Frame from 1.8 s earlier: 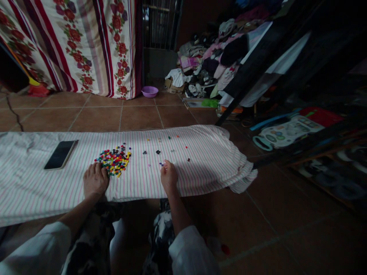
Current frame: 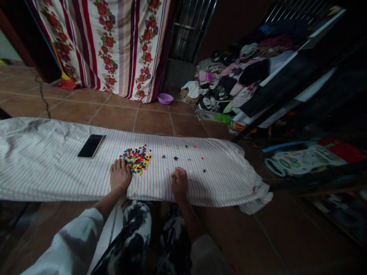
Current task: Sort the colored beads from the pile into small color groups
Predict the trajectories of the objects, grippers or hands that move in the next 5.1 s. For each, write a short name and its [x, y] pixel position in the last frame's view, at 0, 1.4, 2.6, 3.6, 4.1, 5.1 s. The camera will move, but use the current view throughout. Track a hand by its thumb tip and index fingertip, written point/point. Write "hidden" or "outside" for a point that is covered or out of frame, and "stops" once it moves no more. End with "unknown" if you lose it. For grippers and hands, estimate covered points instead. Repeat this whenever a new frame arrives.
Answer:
black bead: hidden [146, 167] [153, 176] [179, 159] stops
right hand: [175, 176]/[171, 175] [148, 169]/[147, 167] [154, 180]/[152, 177] [181, 161]/[178, 158] [181, 158]/[177, 155] [180, 159]/[177, 154]

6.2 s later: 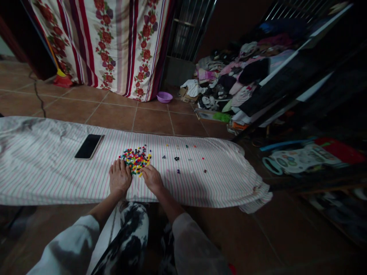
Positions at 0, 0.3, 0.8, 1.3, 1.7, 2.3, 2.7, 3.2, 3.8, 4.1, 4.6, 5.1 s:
gray bead: hidden hidden hidden [144, 165] [145, 165] [165, 156] [167, 157] [165, 157] [164, 157] hidden hidden hidden
right hand: [143, 172]/[139, 171] [143, 172]/[140, 171] [149, 168]/[147, 166] [147, 165]/[146, 164] [146, 166]/[145, 164] [167, 156]/[166, 155] [168, 159]/[166, 158] [167, 158]/[165, 158] [167, 158]/[163, 156] [157, 156]/[153, 155] [148, 152]/[145, 152] [147, 151]/[144, 150]

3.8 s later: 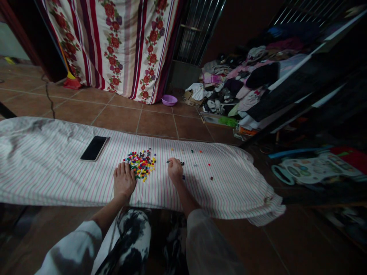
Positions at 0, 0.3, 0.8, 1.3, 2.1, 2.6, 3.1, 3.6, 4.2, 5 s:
gray bead: hidden hidden hidden [150, 153] [161, 153] [169, 158] [169, 160] [168, 161] [169, 162] hidden
right hand: [172, 163]/[168, 161] [161, 161]/[157, 160] [153, 156]/[150, 155] [152, 155]/[149, 154] [163, 155]/[160, 154] [172, 159]/[168, 159] [172, 160]/[168, 160] [169, 163]/[166, 159] [168, 163]/[166, 160] [147, 160]/[145, 159]

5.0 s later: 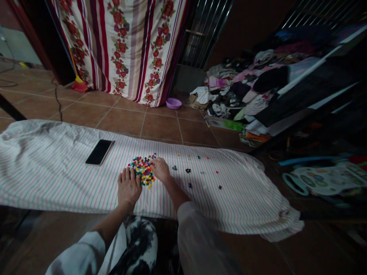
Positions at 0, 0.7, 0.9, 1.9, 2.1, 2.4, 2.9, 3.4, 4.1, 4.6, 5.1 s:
gray bead: hidden hidden [150, 163] [151, 160] [153, 162] [165, 162] [177, 166] stops
right hand: [152, 165]/[149, 164] [151, 164]/[149, 165] [151, 164]/[150, 165] [152, 163]/[150, 164] [154, 164]/[152, 164] [168, 164]/[163, 161] [180, 167]/[175, 164] [179, 169]/[176, 166] [180, 171]/[174, 166] [174, 168]/[173, 166] [175, 168]/[172, 165]

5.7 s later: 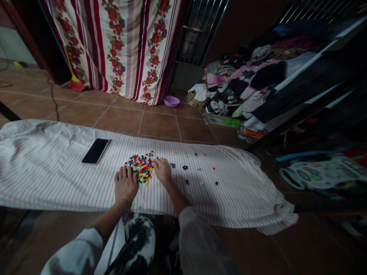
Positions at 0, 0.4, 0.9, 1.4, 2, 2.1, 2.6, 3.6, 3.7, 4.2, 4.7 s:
gray bead: hidden hidden hidden [145, 159] [144, 158] [147, 156] [167, 159] [173, 163] [173, 164] stops
right hand: [155, 163]/[151, 162] [147, 162]/[144, 162] [147, 160]/[145, 160] [146, 159]/[145, 161] [146, 160]/[145, 159] [148, 160]/[147, 158] [168, 160]/[166, 159] [176, 165]/[172, 163] [175, 165]/[172, 162] [172, 167]/[169, 162] [172, 167]/[168, 162]

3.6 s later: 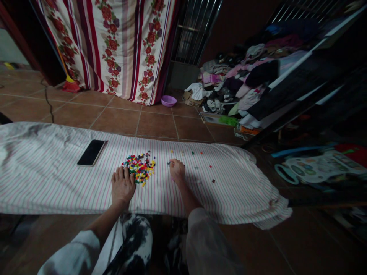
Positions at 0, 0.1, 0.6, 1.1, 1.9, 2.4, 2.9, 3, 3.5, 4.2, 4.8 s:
gray bead: hidden hidden hidden hidden hidden hidden hidden [145, 158] [144, 155] [169, 160] [169, 163]
right hand: [173, 164]/[170, 162] [172, 164]/[170, 162] [169, 167]/[167, 162] [169, 166]/[166, 162] [167, 165]/[165, 160] [154, 158]/[152, 159] [146, 159]/[146, 158] [146, 159]/[145, 158] [147, 157]/[145, 156] [172, 162]/[168, 159] [173, 167]/[167, 161]

